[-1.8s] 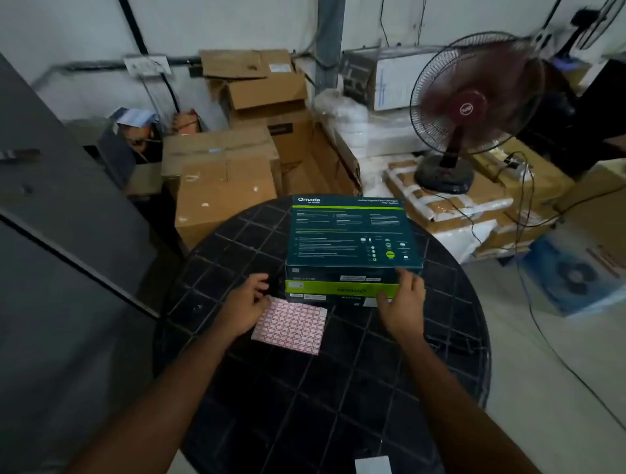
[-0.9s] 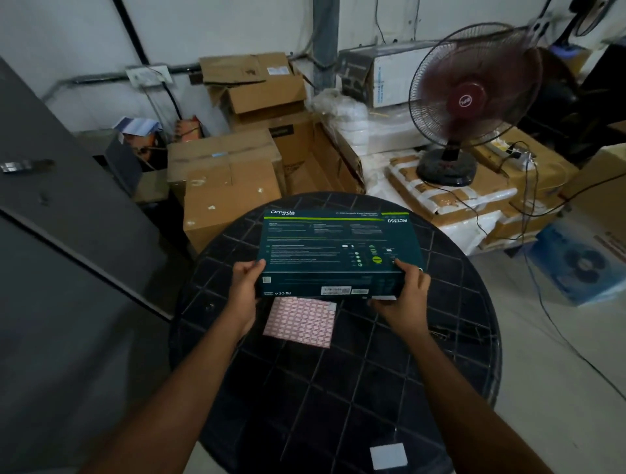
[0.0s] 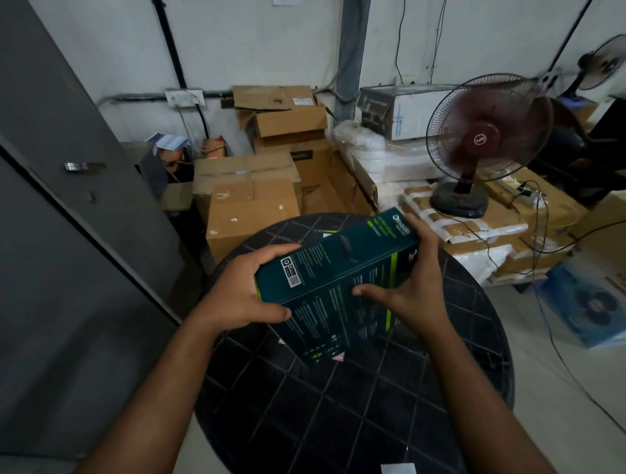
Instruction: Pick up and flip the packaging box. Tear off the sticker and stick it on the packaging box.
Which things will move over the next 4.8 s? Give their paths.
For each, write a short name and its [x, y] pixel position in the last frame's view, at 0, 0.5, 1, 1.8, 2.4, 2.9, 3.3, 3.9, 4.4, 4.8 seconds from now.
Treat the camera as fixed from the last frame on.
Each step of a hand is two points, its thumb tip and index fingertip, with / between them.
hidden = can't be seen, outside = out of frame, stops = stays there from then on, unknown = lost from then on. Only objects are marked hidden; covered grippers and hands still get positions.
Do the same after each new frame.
dark green Omada switch box: [337, 285] [335, 328] [339, 319] [344, 322] [268, 340] [266, 334] [267, 330] [257, 333] [291, 329] [278, 333]
red and white sticker sheet: [335, 357] hidden hidden hidden [320, 317] [317, 325] [347, 359] [339, 356] [400, 298] [357, 344]
left hand: [290, 313]/[299, 249] [293, 324]/[289, 293] [306, 324]/[304, 315] [301, 331]/[293, 312] [313, 382]/[323, 311] [310, 370]/[318, 309] [307, 368]/[317, 304] [279, 347]/[280, 284] [334, 339]/[338, 281] [304, 279]/[316, 282]
right hand: [354, 286]/[398, 219] [369, 320]/[382, 301] [309, 322]/[311, 321] [401, 330]/[403, 319] [346, 336]/[342, 341] [325, 355]/[332, 327] [356, 382]/[381, 353] [352, 367]/[364, 352] [427, 276]/[419, 276] [369, 273]/[369, 292]

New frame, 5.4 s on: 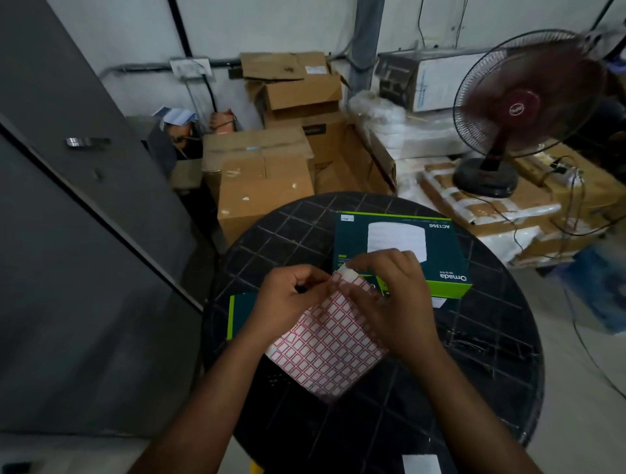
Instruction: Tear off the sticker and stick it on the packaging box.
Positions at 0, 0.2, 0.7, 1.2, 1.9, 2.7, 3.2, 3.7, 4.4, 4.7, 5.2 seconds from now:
dark green Omada switch box: [269, 332] [269, 332] [269, 332] [269, 332] [269, 332] [306, 333] [330, 332] [337, 331] [317, 328] [297, 331] [288, 323]
red and white sticker sheet: [329, 337] [330, 353] [319, 357] [313, 357] [320, 378] [352, 346] [411, 374] [419, 343] [396, 338] stops
small red-bordered sticker: hidden hidden hidden hidden hidden hidden hidden hidden [387, 304] [344, 283] [252, 336]
left hand: [331, 285]/[335, 284] [332, 288]/[338, 284] [327, 289]/[335, 285] [328, 288]/[336, 286] [331, 299]/[335, 289] [347, 290]/[355, 270] [367, 333]/[377, 285] [369, 335]/[377, 288] [336, 327]/[347, 291] [299, 325]/[300, 294] [257, 317]/[252, 290]
right hand: [345, 281]/[350, 262] [344, 273]/[339, 264] [344, 277]/[340, 263] [342, 277]/[344, 275] [341, 289]/[339, 284] [387, 301]/[389, 307] [410, 332]/[416, 337] [389, 361]/[385, 353] [393, 305]/[393, 311] [355, 283]/[351, 285] [258, 335]/[255, 327]

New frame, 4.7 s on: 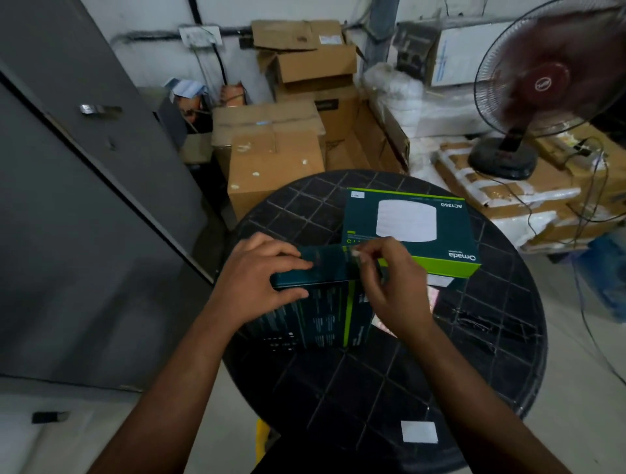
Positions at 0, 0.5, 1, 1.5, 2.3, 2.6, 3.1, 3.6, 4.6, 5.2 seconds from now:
dark green Omada switch box: [308, 295] [298, 287] [297, 290] [302, 291] [318, 294] [308, 292] [305, 285] [304, 282] [298, 286] [301, 287]
small red-bordered sticker: [355, 253] [264, 301] [313, 295] [363, 289] [377, 290] [334, 268] [320, 260] [315, 261] [315, 265] [320, 270]
left hand: [309, 293]/[310, 263] [268, 284]/[264, 258] [264, 274]/[264, 270] [291, 281]/[274, 277] [302, 279]/[309, 268] [307, 272]/[307, 263] [311, 265]/[310, 258] [311, 263]/[310, 255] [310, 268]/[310, 259] [312, 273]/[311, 263]
right hand: [365, 254]/[362, 255] [269, 300]/[267, 293] [347, 293]/[339, 281] [367, 291]/[368, 293] [381, 288]/[384, 293] [344, 266]/[341, 266] [329, 255]/[331, 259] [325, 256]/[331, 265] [326, 273]/[321, 268] [331, 278]/[324, 258]

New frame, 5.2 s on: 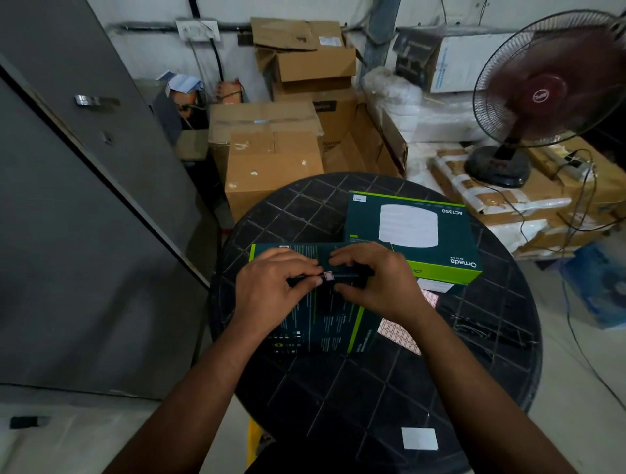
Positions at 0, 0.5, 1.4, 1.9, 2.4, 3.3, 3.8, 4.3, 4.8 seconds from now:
dark green Omada switch box: [316, 295] [318, 297] [321, 296] [328, 293] [362, 317] [348, 299] [391, 304] [364, 294] [368, 295]
left hand: [321, 279]/[319, 268] [319, 280]/[318, 273] [254, 281]/[255, 258] [310, 306]/[303, 237] [313, 318]/[308, 267] [359, 315]/[385, 267] [348, 303]/[349, 268] [329, 280]/[331, 271] [318, 279]/[321, 269]
right hand: [339, 284]/[333, 264] [324, 281]/[327, 275] [405, 281]/[400, 271] [354, 319]/[371, 259] [362, 329]/[353, 272] [397, 328]/[414, 267] [375, 304]/[361, 274] [377, 289]/[375, 274] [367, 278]/[369, 271]

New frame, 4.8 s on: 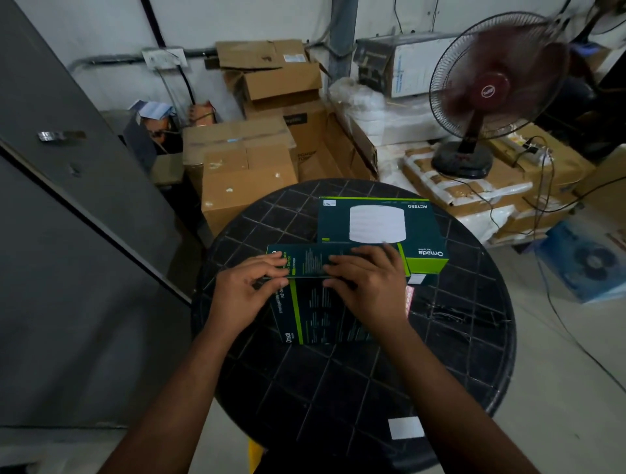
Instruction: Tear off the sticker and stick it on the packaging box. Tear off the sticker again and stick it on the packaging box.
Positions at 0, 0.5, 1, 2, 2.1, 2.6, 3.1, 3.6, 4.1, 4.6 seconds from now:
dark green Omada switch box: [331, 291] [351, 288] [360, 274] [322, 250] [321, 248] [327, 248] [304, 255] stops
red and white sticker sheet: [408, 300] [408, 300] [408, 300] [379, 331] [379, 340] [384, 311] [348, 281] [334, 291] [334, 296] [334, 296]
left hand: [283, 283]/[284, 273] [282, 279]/[288, 278] [335, 285]/[342, 246] [280, 252]/[275, 214] [281, 250]/[275, 214] [323, 253]/[321, 217] [323, 249]/[332, 254] [325, 255]/[332, 256] [323, 258]/[337, 256] [322, 260]/[336, 259]
right hand: [328, 276]/[330, 269] [405, 280]/[406, 271] [422, 282]/[417, 276] [380, 348]/[400, 324] [382, 355]/[409, 324] [399, 313]/[398, 303] [377, 280]/[377, 258] [359, 257]/[364, 233] [340, 264]/[342, 253] [340, 258]/[342, 256]

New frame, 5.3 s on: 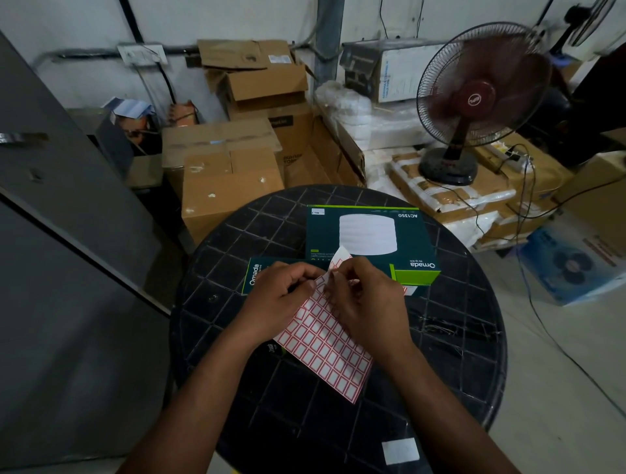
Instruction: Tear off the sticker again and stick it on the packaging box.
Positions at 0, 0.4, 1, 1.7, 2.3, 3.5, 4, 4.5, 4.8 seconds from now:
dark green Omada switch box: [303, 290] [303, 290] [328, 295] [326, 288] [320, 281] [322, 286] [314, 298] stops
red and white sticker sheet: [328, 329] [335, 322] [417, 380] [403, 343] [396, 320] [394, 329] stops
small red-bordered sticker: hidden hidden hidden hidden hidden [398, 306] [305, 311] [331, 308] [346, 306]
left hand: [313, 279]/[329, 277] [312, 277]/[328, 273] [337, 290]/[326, 255] [331, 286]/[327, 244] [324, 280]/[318, 239] [316, 297]/[317, 252] [283, 298]/[278, 276] [257, 291]/[257, 277] [278, 282]/[273, 284]
right hand: [335, 274]/[337, 277] [365, 279]/[366, 279] [409, 340]/[411, 345] [384, 366]/[384, 340] [379, 325]/[380, 311] [403, 306]/[401, 310] [312, 310]/[312, 310] [291, 312]/[292, 313] [354, 305]/[352, 310]

